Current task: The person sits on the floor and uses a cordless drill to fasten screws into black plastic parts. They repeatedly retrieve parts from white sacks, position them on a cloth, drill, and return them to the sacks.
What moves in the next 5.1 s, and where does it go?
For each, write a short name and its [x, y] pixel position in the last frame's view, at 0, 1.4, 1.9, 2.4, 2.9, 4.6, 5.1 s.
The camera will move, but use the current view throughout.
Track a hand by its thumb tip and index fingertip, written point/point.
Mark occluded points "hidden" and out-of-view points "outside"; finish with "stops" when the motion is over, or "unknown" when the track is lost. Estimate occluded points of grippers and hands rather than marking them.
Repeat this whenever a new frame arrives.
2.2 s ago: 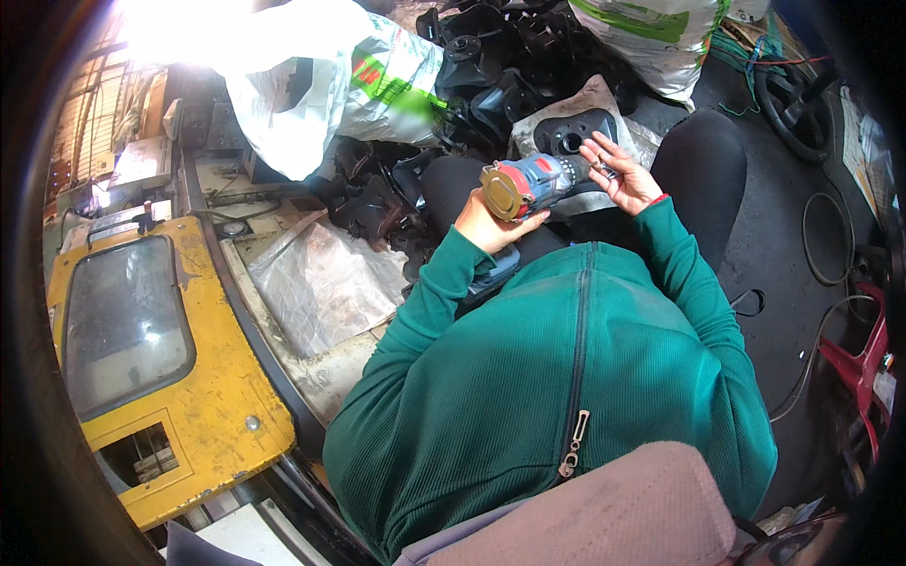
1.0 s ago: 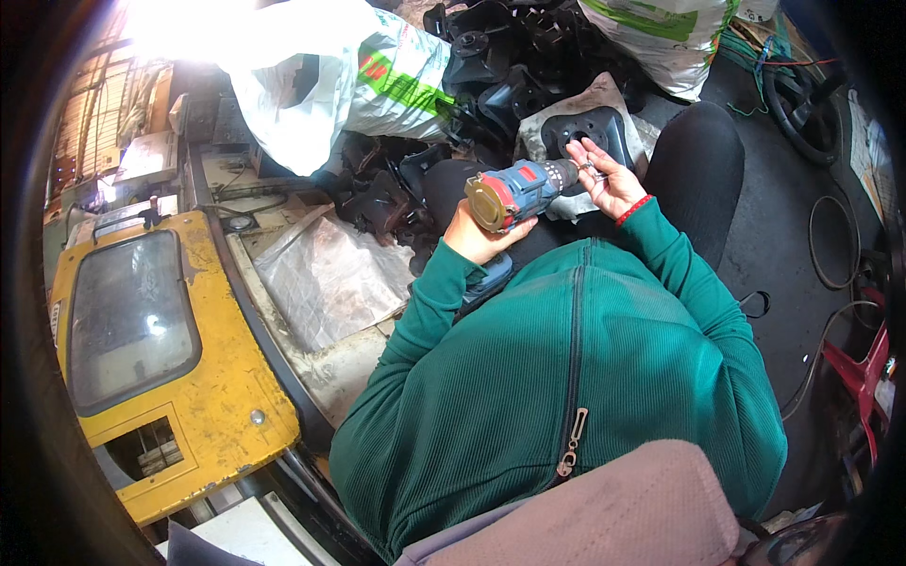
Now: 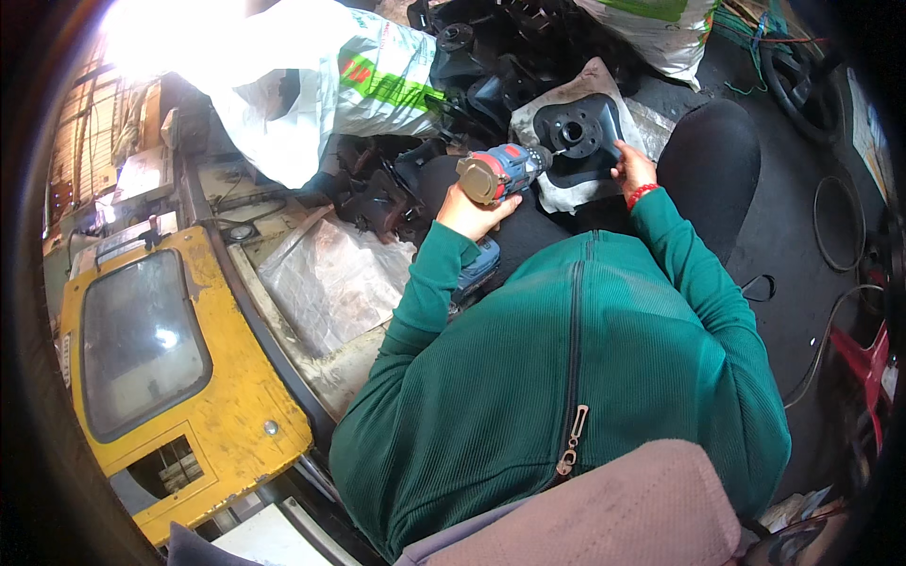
blue and red cordless drill: [500, 173] [530, 124] [522, 126] [530, 150] [498, 122] [545, 166] [531, 151]
left hand: [515, 205]/[501, 180] [525, 153]/[520, 134] [522, 161]/[518, 141] [521, 172]/[516, 148] [511, 154]/[509, 146] [529, 186]/[526, 160] [530, 180]/[520, 160]
right hand: [614, 141]/[609, 144] [587, 144]/[595, 155] [589, 147]/[601, 153] [589, 146]/[600, 152] [594, 141]/[603, 151] [594, 152]/[606, 163] [592, 151]/[603, 162]

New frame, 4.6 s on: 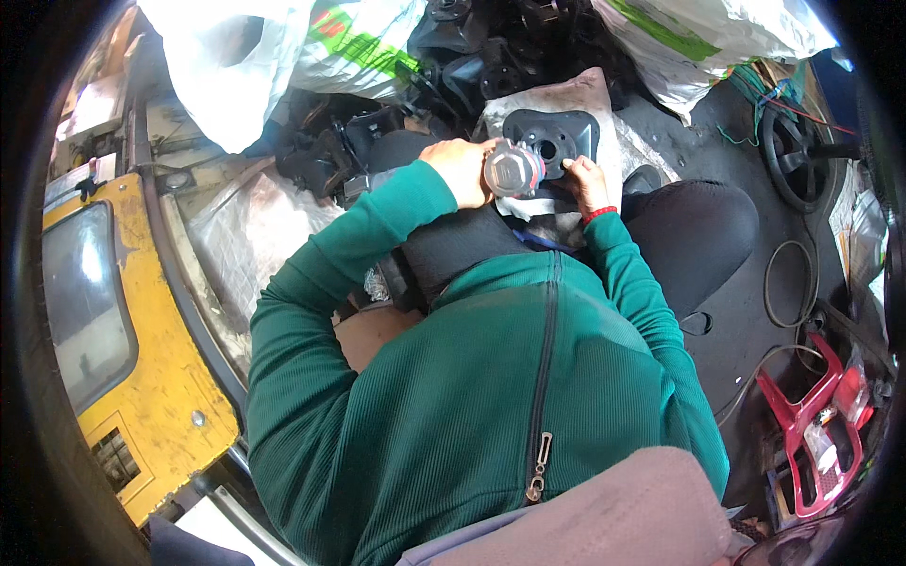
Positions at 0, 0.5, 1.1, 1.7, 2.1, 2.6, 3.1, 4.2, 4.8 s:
blue and red cordless drill: [514, 170] [502, 147] [503, 152] [510, 192] [487, 194] [485, 200] [503, 223] [527, 154] [519, 152]
left hand: [492, 188]/[495, 158] [493, 179]/[487, 154] [500, 188]/[491, 158] [511, 238]/[505, 195] [493, 239]/[485, 200] [496, 240]/[485, 201] [500, 249]/[506, 189] [520, 185]/[519, 155] [522, 195]/[509, 161]
right hand: [566, 159]/[575, 173] [563, 156]/[572, 170] [572, 155]/[574, 165] [595, 179]/[574, 155] [568, 180]/[555, 169] [576, 170]/[564, 164] [570, 170]/[554, 170] [560, 146]/[560, 165] [589, 144]/[583, 143]

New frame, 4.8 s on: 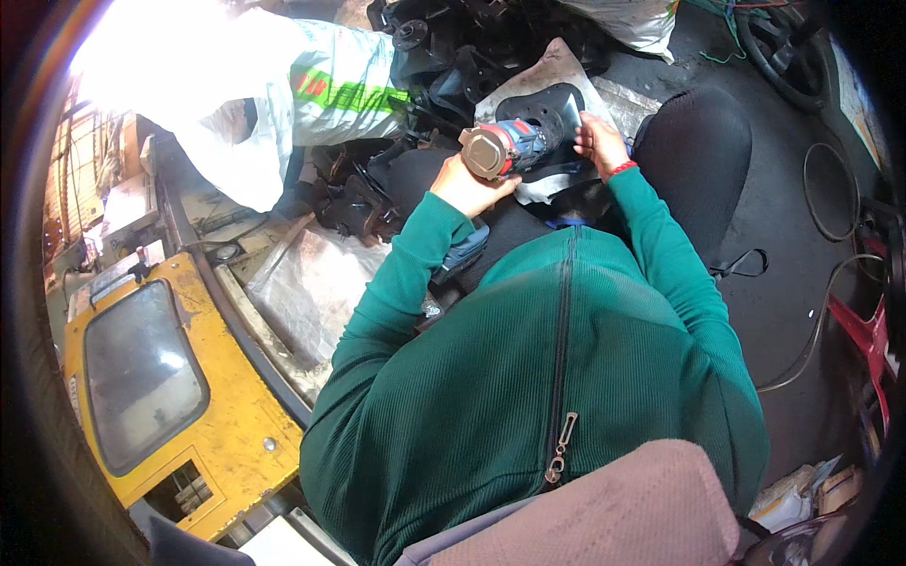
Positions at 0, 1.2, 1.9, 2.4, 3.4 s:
blue and red cordless drill: [504, 147] [470, 176] [474, 145] [499, 123] [500, 137]
left hand: [518, 185]/[500, 159] [490, 213]/[476, 189] [493, 179]/[480, 159] [503, 155]/[491, 127] [506, 173]/[496, 142]
right hand: [577, 120]/[574, 121] [563, 147]/[547, 144] [573, 127]/[570, 131] [552, 136]/[560, 146] [553, 130]/[565, 142]

